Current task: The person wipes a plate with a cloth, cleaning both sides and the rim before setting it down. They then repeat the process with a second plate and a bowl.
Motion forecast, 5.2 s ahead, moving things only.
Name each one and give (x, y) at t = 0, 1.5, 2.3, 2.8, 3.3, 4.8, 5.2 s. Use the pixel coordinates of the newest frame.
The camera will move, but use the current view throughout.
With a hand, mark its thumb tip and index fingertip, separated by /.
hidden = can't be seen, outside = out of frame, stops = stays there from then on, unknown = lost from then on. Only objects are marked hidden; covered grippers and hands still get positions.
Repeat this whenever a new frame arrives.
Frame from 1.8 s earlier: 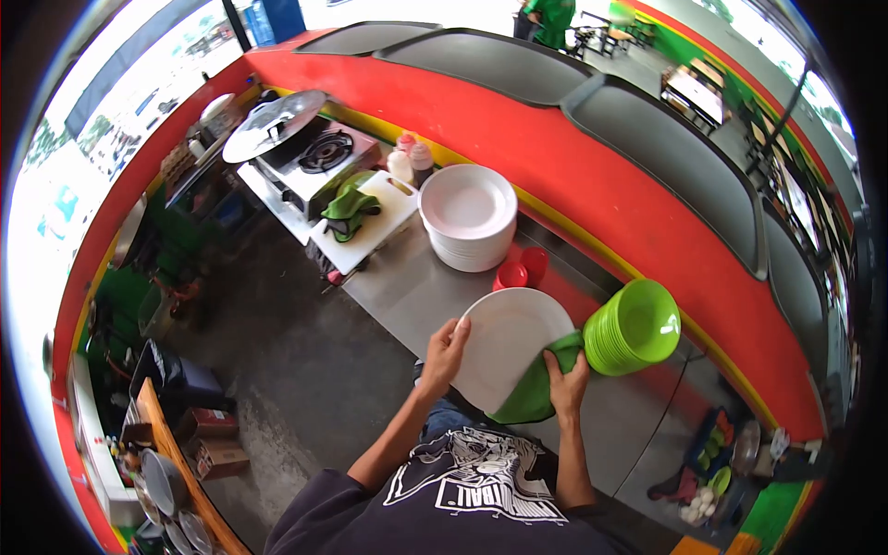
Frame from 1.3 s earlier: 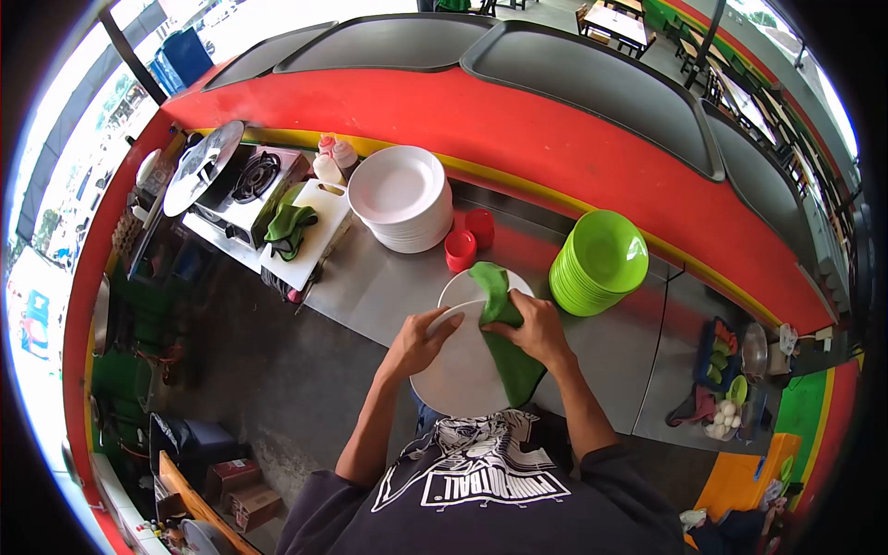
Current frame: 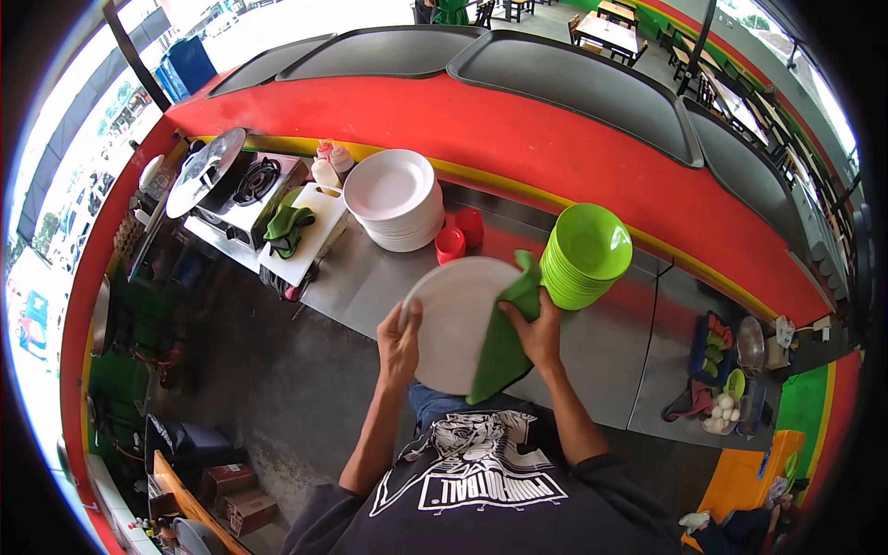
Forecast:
white plate: (463, 326) (428, 285) (402, 301) (402, 285) (375, 290) (365, 294) (376, 252)
green cloth with dark trim: (508, 333) (456, 335) (410, 297) (402, 305) (414, 310) (360, 260) (373, 289)
left hand: (416, 302)/(428, 309) (368, 279)/(384, 277) (361, 269)/(378, 277) (354, 260)/(374, 267) (337, 249)/(358, 258) (359, 272)/(369, 273) (325, 238)/(346, 257)
right hand: (502, 304)/(521, 289) (457, 308)/(492, 302) (375, 301)/(395, 268) (359, 327)/(380, 300) (429, 283)/(449, 263) (363, 263)/(382, 226) (351, 317)/(368, 283)

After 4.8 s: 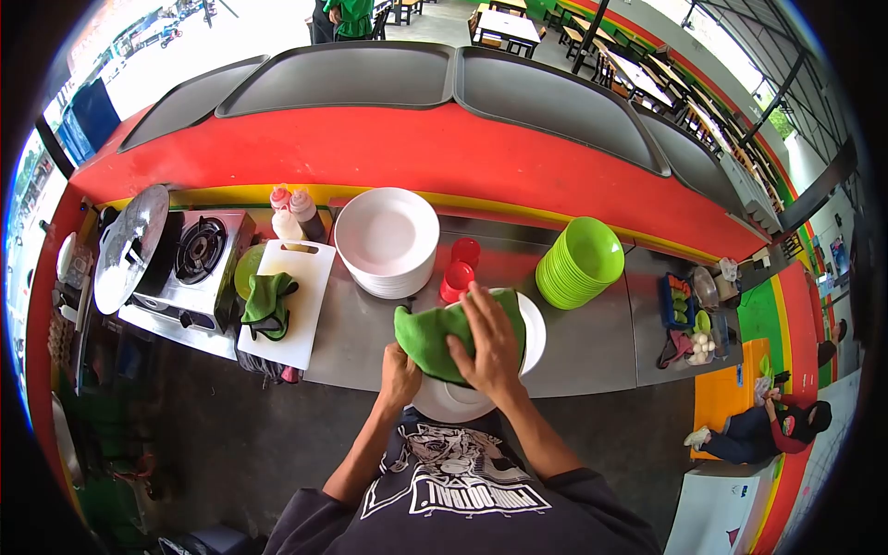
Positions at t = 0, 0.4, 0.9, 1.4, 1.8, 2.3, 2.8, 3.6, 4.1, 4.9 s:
white plate: (455, 366) (439, 318) (441, 356) (454, 324) (445, 362) (435, 363) (412, 299) (386, 248) (385, 239) (386, 229)
green cloth with dark trim: (451, 336) (448, 356) (445, 314) (464, 351) (453, 315) (479, 344) (464, 300) (426, 253) (429, 252) (461, 284)
left hand: (423, 343)/(432, 340) (369, 316)/(398, 330) (385, 323)/(413, 339) (392, 315)/(420, 329) (404, 329)/(413, 362) (370, 351)/(369, 354) (362, 306)/(361, 294) (352, 261)/(338, 250) (358, 254)/(340, 244) (381, 281)/(357, 272)
right hand: (453, 338)/(469, 295) (431, 392)/(445, 352) (462, 308)/(468, 281) (422, 391)/(421, 353) (463, 300)/(467, 280) (496, 340)/(478, 331) (476, 304)/(477, 289) (433, 250)/(448, 237) (439, 246)/(442, 237) (483, 275)/(465, 271)

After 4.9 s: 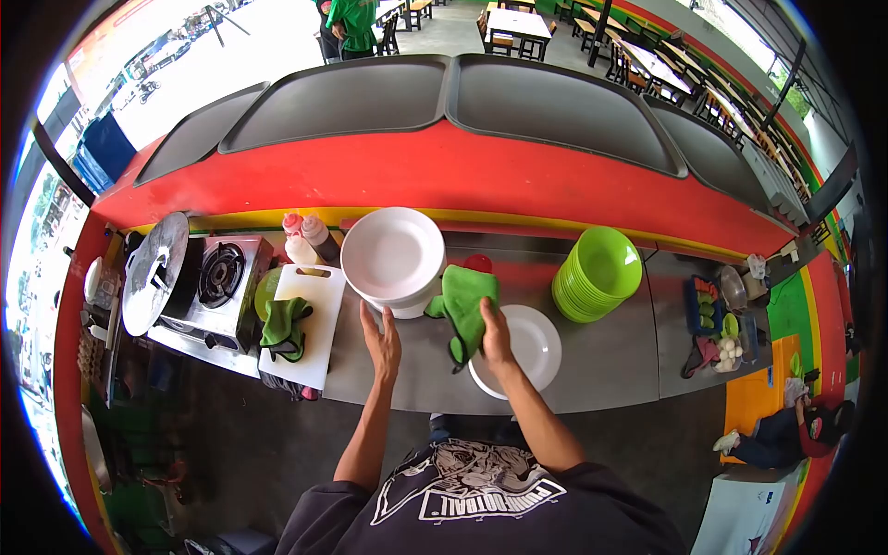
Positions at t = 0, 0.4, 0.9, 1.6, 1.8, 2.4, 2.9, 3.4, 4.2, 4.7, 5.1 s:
white plate: (516, 351) (516, 351) (521, 353) (551, 359) (559, 359) (547, 370) (467, 373) (434, 395) (410, 420) (428, 445) (416, 410)
green cloth with dark trim: (465, 308) (571, 349) (560, 349) (544, 402) (553, 376) (539, 362) (476, 378) (466, 364) (455, 384) (431, 395) (466, 388)
left hand: (386, 308)/(364, 298) (485, 354)/(465, 342) (487, 366)/(468, 351) (509, 375)/(500, 370) (510, 376)/(508, 368) (490, 367)/(500, 361) (408, 365)/(426, 362) (377, 370)/(398, 368) (360, 390)/(381, 401) (406, 402)/(419, 406) (362, 386)/(384, 396)
right hand: (486, 299)/(470, 294) (588, 341)/(574, 337) (565, 346)/(556, 338) (564, 394)/(542, 402) (582, 350)/(552, 361) (515, 409)/(511, 372) (456, 423)/(453, 384) (429, 397)/(441, 360) (441, 390)/(462, 363) (432, 408)/(447, 382) (444, 391)/(476, 376)

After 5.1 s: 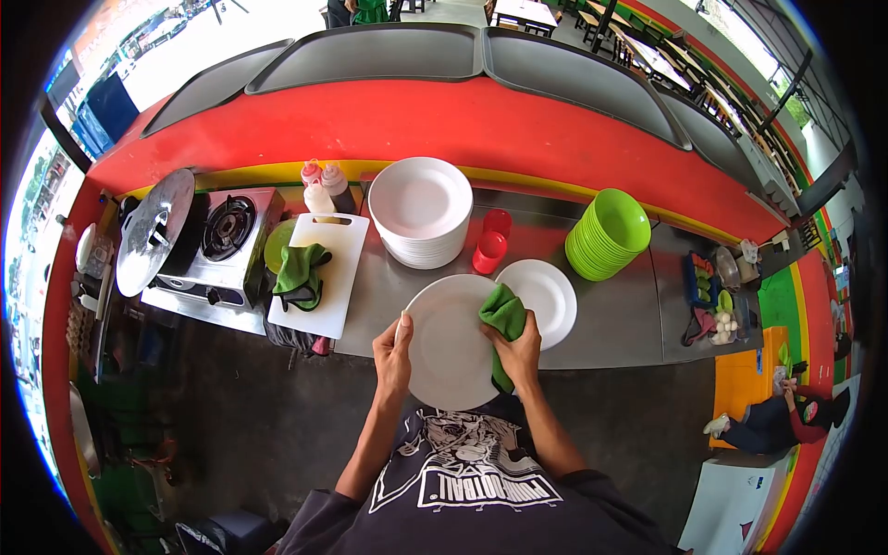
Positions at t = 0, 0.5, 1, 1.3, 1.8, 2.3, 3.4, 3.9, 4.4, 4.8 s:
white plate: (458, 341) (469, 360) (466, 322) (474, 325) (468, 360) (462, 303) (454, 304) (461, 333) (467, 329) (465, 326)
green cloth with dark trim: (502, 323) (512, 329) (513, 325) (522, 323) (488, 320) (507, 323) (502, 320) (508, 314) (479, 283) (469, 290)
left hand: (405, 313)/(423, 328) (438, 317)/(444, 335) (408, 311)/(427, 320) (425, 302)/(435, 300) (460, 317)/(458, 312) (399, 307)/(414, 305) (393, 294)/(409, 298) (423, 299)/(430, 304) (425, 288)/(436, 295) (421, 289)/(436, 298)
right hand: (482, 325)/(511, 312) (498, 327)/(513, 307) (503, 321)/(515, 314) (512, 321)/(523, 311) (485, 330)/(496, 304) (500, 316)/(515, 308) (494, 314)/(510, 303) (497, 314)/(509, 300) (449, 319)/(469, 266) (439, 338)/(447, 290)

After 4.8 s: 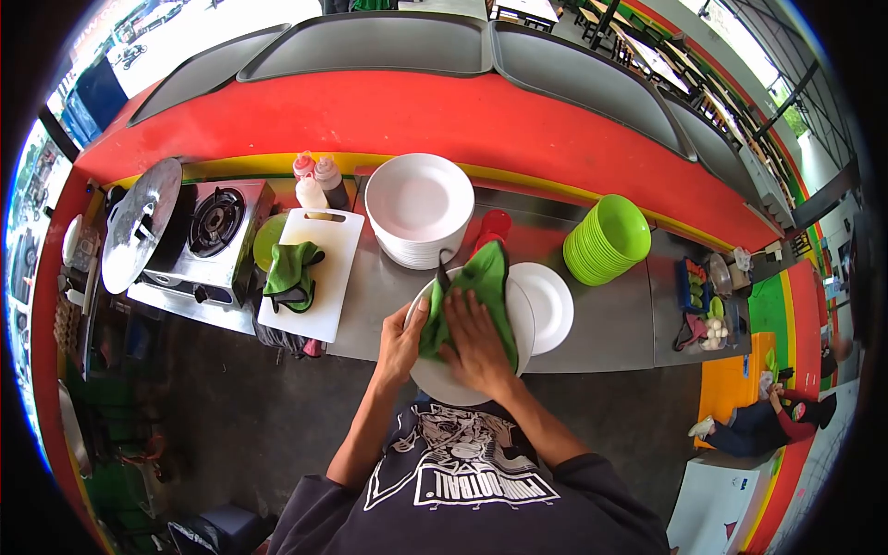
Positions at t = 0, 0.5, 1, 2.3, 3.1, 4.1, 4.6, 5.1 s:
white plate: (468, 337) (457, 345) (474, 316) (470, 344) (473, 338) (469, 342) (480, 344) (469, 324)
green cloth with dark trim: (472, 300) (492, 323) (536, 345) (519, 322) (501, 307) (500, 317) (497, 306) (514, 324)
left hand: (423, 299)/(437, 307) (398, 301)/(412, 297) (404, 315)/(420, 320) (418, 304)/(433, 320) (426, 307)/(437, 320) (408, 309)/(432, 330) (425, 305)/(442, 332) (403, 302)/(431, 320)
right hand: (440, 348)/(450, 300) (527, 351)/(507, 337) (571, 316)/(543, 305) (520, 309)/(522, 302) (501, 317)/(520, 279) (493, 337)/(500, 302) (474, 327)/(480, 291) (508, 329)/(524, 308)

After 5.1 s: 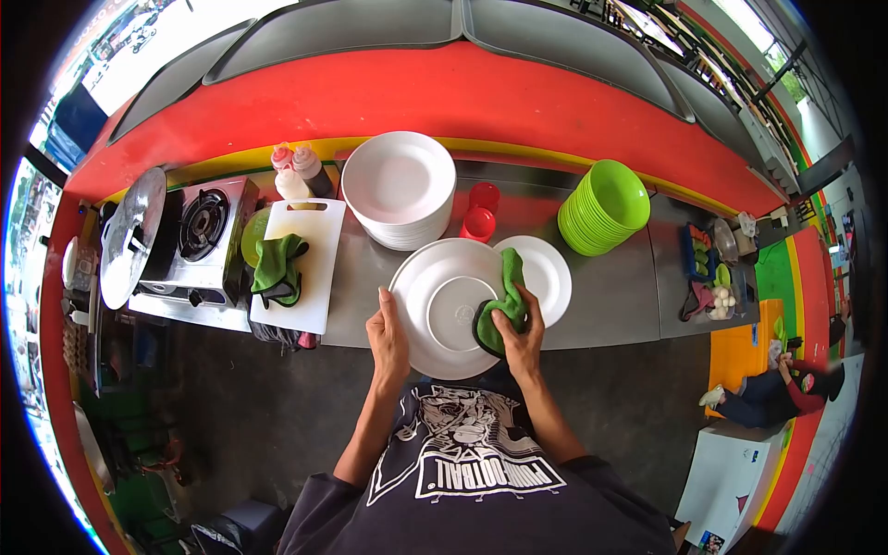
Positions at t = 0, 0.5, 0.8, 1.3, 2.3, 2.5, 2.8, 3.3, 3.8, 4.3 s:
white plate: (454, 308) (449, 333) (462, 341) (435, 307) (464, 344) (450, 325) (422, 281) (436, 293) (477, 329) (489, 315)
green cloth with dark trim: (502, 305) (496, 306) (477, 289) (484, 301) (475, 301) (476, 287) (455, 321) (468, 280) (505, 285) (532, 271)
left hand: (382, 290)/(414, 306) (411, 280)/(423, 293) (422, 286)/(438, 297) (364, 285)/(396, 292) (405, 295)/(431, 317) (385, 295)/(414, 314) (354, 296)/(388, 294) (367, 296)/(399, 301) (412, 346)/(410, 355) (434, 325)/(414, 287)
right hand: (495, 311)/(513, 287) (487, 324)/(499, 297) (439, 329)/(442, 288) (476, 323)/(493, 287) (425, 350)/(428, 313) (459, 306)/(471, 268) (433, 355)/(460, 310) (453, 307)/(470, 262) (535, 270)/(508, 263) (559, 278)/(539, 250)

